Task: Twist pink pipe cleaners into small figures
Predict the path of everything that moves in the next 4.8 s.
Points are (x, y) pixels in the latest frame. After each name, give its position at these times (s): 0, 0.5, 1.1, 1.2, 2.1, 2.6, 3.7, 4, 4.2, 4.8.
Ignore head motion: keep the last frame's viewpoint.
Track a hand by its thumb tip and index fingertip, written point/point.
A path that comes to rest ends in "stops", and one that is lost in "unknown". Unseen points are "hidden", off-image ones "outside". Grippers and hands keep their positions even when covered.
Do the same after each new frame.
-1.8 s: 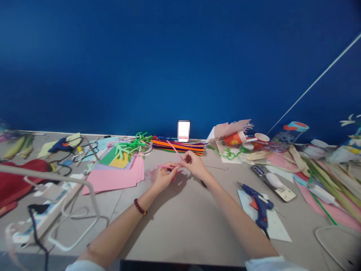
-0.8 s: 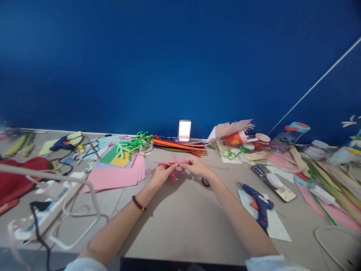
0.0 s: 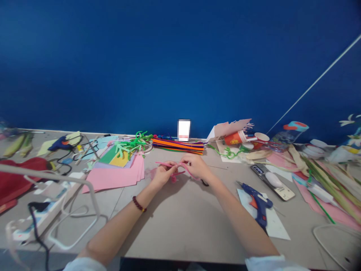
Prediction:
left hand: (180, 166)/(178, 168) (183, 168)/(181, 170) (179, 165)/(177, 167) (179, 164)/(177, 167) (176, 163)/(175, 165) (178, 164)/(176, 166) (175, 163)/(175, 165) (175, 162)/(175, 163) (176, 163)/(177, 162) (172, 161)/(168, 153)
right hand: (180, 163)/(180, 167) (181, 162)/(185, 165) (180, 164)/(180, 167) (179, 164)/(180, 168) (179, 162)/(176, 163) (180, 160)/(180, 156) (178, 160)/(178, 162) (178, 158)/(179, 158) (178, 158)/(179, 162) (181, 157)/(182, 157)

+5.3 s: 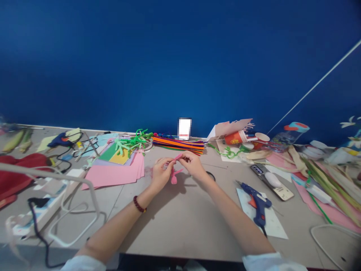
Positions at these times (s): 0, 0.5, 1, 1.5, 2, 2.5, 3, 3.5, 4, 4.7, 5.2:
pink pipe cleaner figure: (174, 170) (173, 168) (173, 168) (173, 171) (174, 171) (172, 171) (174, 168) (178, 165) (175, 163) (180, 166) (175, 163)
right hand: (179, 158)/(177, 160) (178, 162)/(174, 162) (178, 161)/(175, 161) (180, 161)/(177, 162) (179, 162)/(177, 163) (177, 163)/(174, 162) (180, 160)/(177, 162) (180, 162)/(180, 166) (181, 168)/(180, 173) (184, 157)/(181, 160) (180, 167)/(180, 174)

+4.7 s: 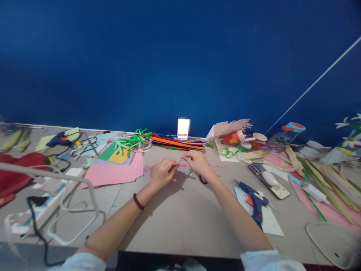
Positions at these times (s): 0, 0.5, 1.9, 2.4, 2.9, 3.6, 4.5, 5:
left hand: (177, 166)/(179, 167) (172, 161)/(174, 161) (176, 163)/(178, 161) (174, 162)/(177, 161) (173, 164)/(177, 163) (174, 163)/(177, 161) (177, 169)/(182, 168) (174, 164)/(177, 162)
right hand: (182, 157)/(180, 160) (179, 166)/(179, 173) (181, 162)/(180, 165) (180, 163)/(178, 166) (182, 162)/(181, 165) (182, 161)/(180, 166) (183, 159)/(183, 162) (182, 165)/(182, 171)

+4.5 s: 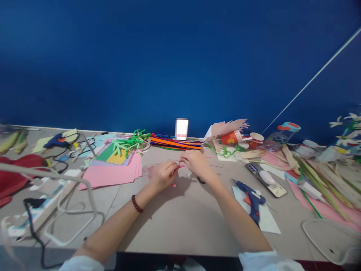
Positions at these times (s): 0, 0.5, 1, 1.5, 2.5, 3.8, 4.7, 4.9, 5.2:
pink pipe cleaner figure: (179, 166) (175, 163) (175, 164) (179, 168) (172, 173) (170, 174) (170, 174) (170, 178) (169, 178)
left hand: (175, 169)/(180, 168) (172, 164)/(175, 162) (173, 165)/(176, 162) (176, 169)/(180, 170) (174, 165)/(177, 164) (174, 164)/(177, 161) (175, 163)/(176, 163) (178, 166)/(180, 168) (178, 166)/(180, 166)
right hand: (180, 159)/(181, 162) (179, 165)/(180, 171) (180, 165)/(181, 172) (184, 163)/(184, 168) (180, 166)/(184, 173) (180, 161)/(181, 168) (178, 161)/(179, 166) stops

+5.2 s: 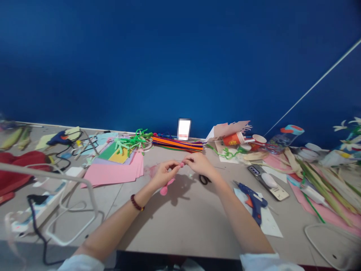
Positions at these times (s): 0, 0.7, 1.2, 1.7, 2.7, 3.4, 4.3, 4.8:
pink pipe cleaner figure: (171, 178) (173, 180) (173, 180) (174, 173) (172, 167) (179, 166) (182, 167) (177, 164)
left hand: (180, 166)/(182, 167) (179, 168)/(183, 168) (183, 169)/(186, 171) (180, 163)/(181, 165) (173, 158)/(175, 160) (177, 167)/(181, 166) (179, 170)/(181, 169) (175, 165)/(178, 164)
right hand: (184, 160)/(182, 165) (181, 167)/(183, 172) (181, 160)/(186, 168) (183, 152)/(184, 160) (181, 159)/(179, 161) stops

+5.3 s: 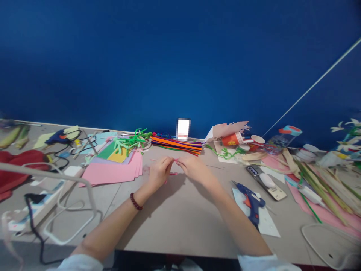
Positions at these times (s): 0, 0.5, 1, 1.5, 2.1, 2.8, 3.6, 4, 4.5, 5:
left hand: (172, 162)/(175, 162) (176, 167)/(180, 168) (178, 165)/(180, 162) (176, 164)/(180, 165) (168, 157)/(170, 158) (177, 169)/(182, 171) (169, 158)/(172, 159) (173, 165)/(178, 165) (172, 164)/(175, 163) (172, 160)/(177, 159)
right hand: (178, 163)/(178, 166) (182, 158)/(182, 162) (184, 153)/(182, 157) (180, 159)/(178, 164) (174, 163)/(172, 165) (182, 159)/(182, 163) (176, 164)/(173, 163) (180, 159)/(180, 162) (180, 159)/(177, 162) (177, 160)/(179, 166)

